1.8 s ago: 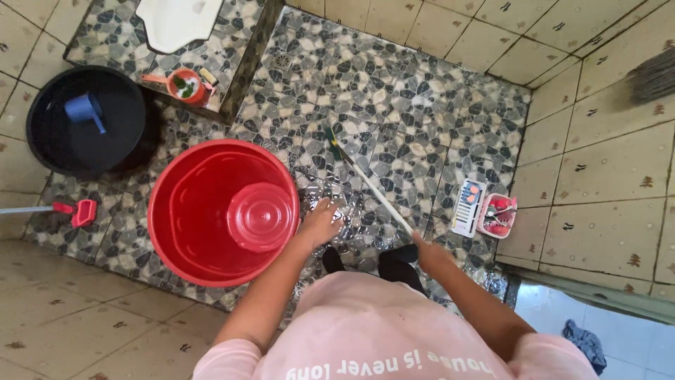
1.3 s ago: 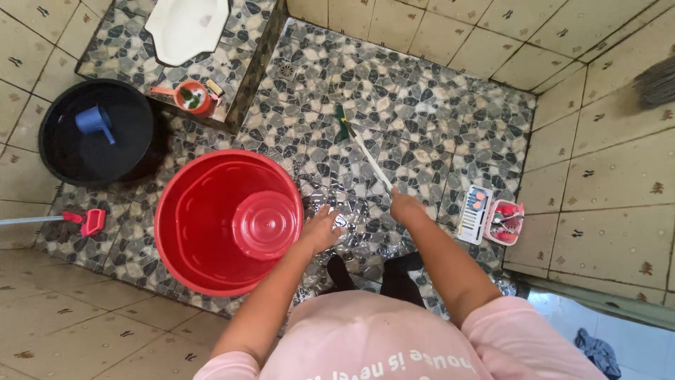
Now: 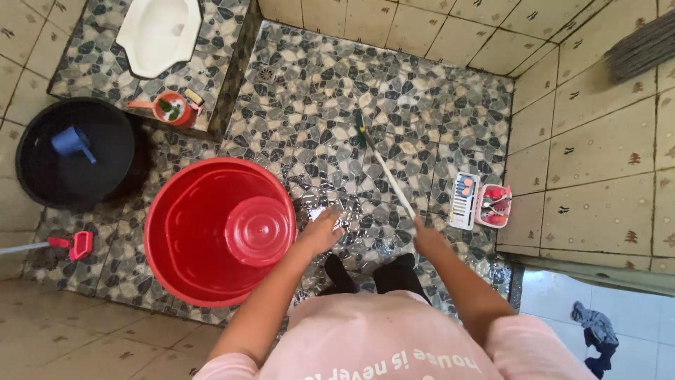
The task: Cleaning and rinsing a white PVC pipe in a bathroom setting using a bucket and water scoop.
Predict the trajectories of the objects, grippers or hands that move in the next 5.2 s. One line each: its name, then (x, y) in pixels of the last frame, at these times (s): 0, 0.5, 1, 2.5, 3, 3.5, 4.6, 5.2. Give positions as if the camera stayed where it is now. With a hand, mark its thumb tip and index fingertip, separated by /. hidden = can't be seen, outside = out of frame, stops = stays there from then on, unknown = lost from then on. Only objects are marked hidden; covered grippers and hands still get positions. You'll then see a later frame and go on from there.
green floor brush with white PVC pipe handle: (386, 171) (390, 165) (393, 166) (409, 167) (436, 165) (472, 184) (445, 162) (419, 120)
left hand: (341, 231)/(340, 211) (343, 232)/(341, 214) (339, 233)/(335, 213) (381, 221)/(380, 203) (399, 218)/(397, 201) (443, 208)/(441, 192) (436, 191)/(437, 173) (419, 146)/(432, 124)
right hand: (416, 237)/(417, 218) (415, 215)/(416, 207) (415, 217)/(415, 201) (431, 221)/(432, 220) (461, 223)/(458, 208) (502, 265)/(505, 242) (465, 211)/(465, 203) (433, 136)/(420, 141)

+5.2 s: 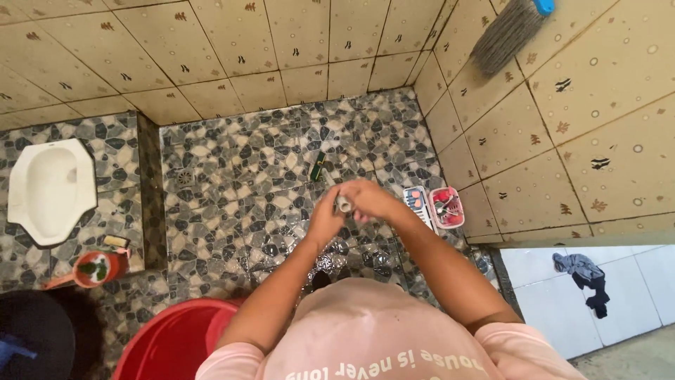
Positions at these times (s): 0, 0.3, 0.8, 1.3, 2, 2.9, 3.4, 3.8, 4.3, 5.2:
green floor brush with white PVC pipe handle: (333, 187) (322, 187) (325, 185) (342, 175) (336, 176) (342, 162) (356, 152) (382, 133) (424, 106) (449, 107)
left hand: (344, 211)/(346, 186) (348, 201)/(334, 206) (345, 216)/(339, 217) (353, 197)/(349, 201) (348, 211)/(349, 196) (345, 196)/(341, 191) (355, 186)/(352, 180) (380, 171)/(377, 164) (422, 150)/(418, 144) (444, 146)/(440, 140)
right hand: (353, 195)/(344, 202) (335, 208)/(331, 184) (333, 223)/(330, 199) (339, 211)/(345, 185) (339, 199)/(333, 179) (323, 185)/(323, 185) (336, 180)/(335, 178) (365, 156)/(363, 154) (415, 130)/(412, 131) (444, 132)/(441, 131)

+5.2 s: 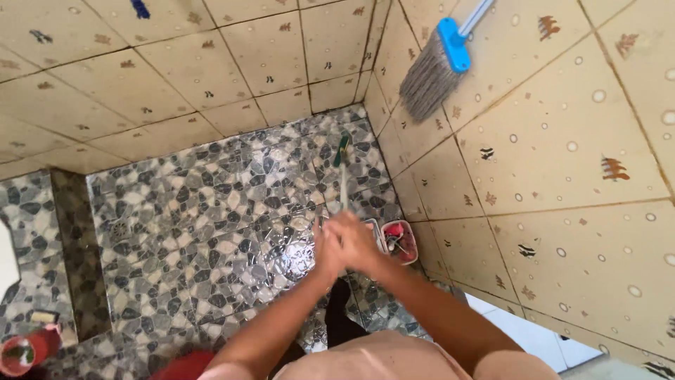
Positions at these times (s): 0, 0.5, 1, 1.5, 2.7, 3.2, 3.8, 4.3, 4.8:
green floor brush with white PVC pipe handle: (344, 192) (337, 178) (329, 230) (315, 260) (319, 284) (305, 269) (274, 266) (246, 277) (195, 288)
left hand: (347, 233)/(347, 221) (340, 218)/(335, 204) (309, 280)/(317, 252) (303, 348)/(308, 320) (312, 358)/(311, 326) (304, 359)/(302, 328) (269, 361)/(265, 325) (248, 355)/(242, 323) (219, 356)/(206, 324)
right hand: (330, 235)/(329, 231) (323, 204)/(337, 187) (344, 284)/(346, 270) (336, 304)/(337, 298) (341, 327)/(344, 317) (330, 312)/(332, 304) (299, 318)/(300, 306) (274, 315)/(277, 307) (231, 323)/(235, 314)

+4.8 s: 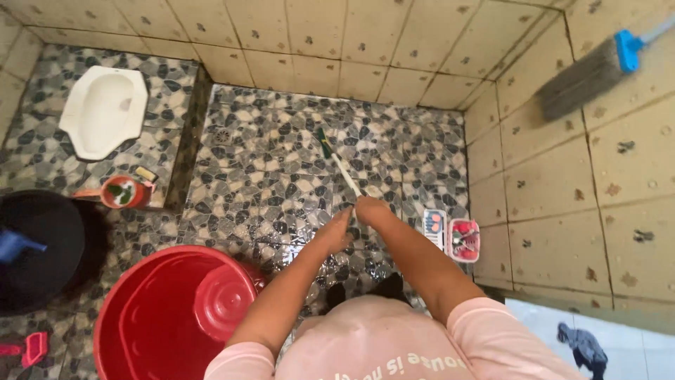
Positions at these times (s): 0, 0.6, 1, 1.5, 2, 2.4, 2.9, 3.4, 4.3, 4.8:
green floor brush with white PVC pipe handle: (345, 174) (311, 167) (312, 160) (302, 178) (258, 171) (207, 174) (212, 145) (231, 127) (216, 121) (96, 166)
left hand: (351, 234)/(349, 203) (331, 215)/(321, 187) (347, 205)/(326, 181) (332, 210)/(311, 187) (296, 200)/(274, 176) (220, 184)/(219, 187) (215, 164)/(216, 166) (235, 134)/(236, 137) (211, 81)/(216, 95) (74, 135)/(63, 145)
right hand: (364, 215)/(363, 212) (340, 197)/(339, 191) (349, 196)/(344, 189) (337, 198)/(332, 197) (280, 196)/(285, 197) (243, 190)/(226, 174) (224, 173)/(225, 176) (246, 152)/(244, 153) (229, 150)/(221, 147) (125, 195)/(113, 197)

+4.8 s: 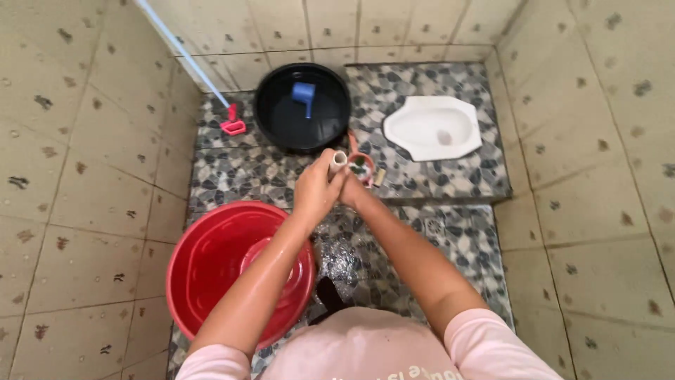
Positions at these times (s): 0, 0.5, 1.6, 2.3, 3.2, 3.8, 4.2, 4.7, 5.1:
green floor brush with white PVC pipe handle: (334, 171) (279, 76) (284, 71) (284, 71) (279, 73) (279, 85) (286, 91) (282, 94) (308, 80)
blue plastic water scoop: (304, 95) (304, 95) (304, 95) (304, 95) (294, 80) (316, 111) (321, 131) (313, 96) (332, 69)
left hand: (348, 170)/(337, 163) (281, 73)/(267, 55) (289, 73)/(281, 76) (289, 72)/(281, 75) (285, 74)/(277, 77) (285, 86)/(278, 90) (289, 93)/(282, 96) (290, 93)/(287, 100) (318, 72)/(317, 84)
right hand: (321, 184)/(317, 175) (277, 90)/(276, 85) (301, 115)/(304, 102) (293, 108)/(293, 118) (306, 90)/(303, 86) (330, 111)/(327, 95) (333, 133)/(336, 134) (321, 113)/(327, 120) (336, 100)/(343, 105)

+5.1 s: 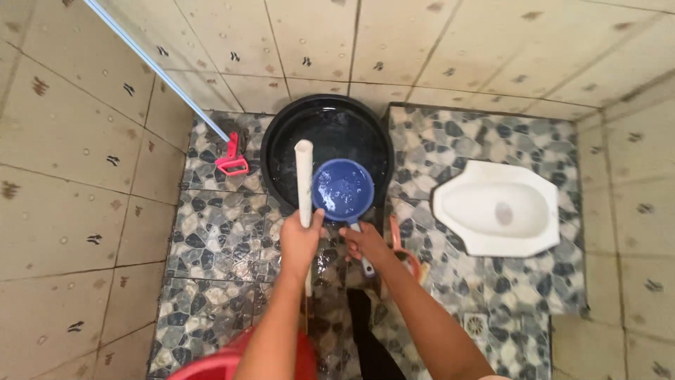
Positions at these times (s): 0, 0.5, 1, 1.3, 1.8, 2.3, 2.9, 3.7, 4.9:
green floor brush with white PVC pipe handle: (306, 220) (398, 283) (500, 376) outside outside outside outside outside outside
blue plastic water scoop: (343, 191) (449, 308) outside outside outside outside outside outside hidden
left hand: (321, 211)/(317, 223) (424, 284)/(412, 288) outside outside outside outside outside outside outside
right hand: (341, 230)/(349, 236) (414, 318)/(421, 333) outside outside outside outside outside outside outside

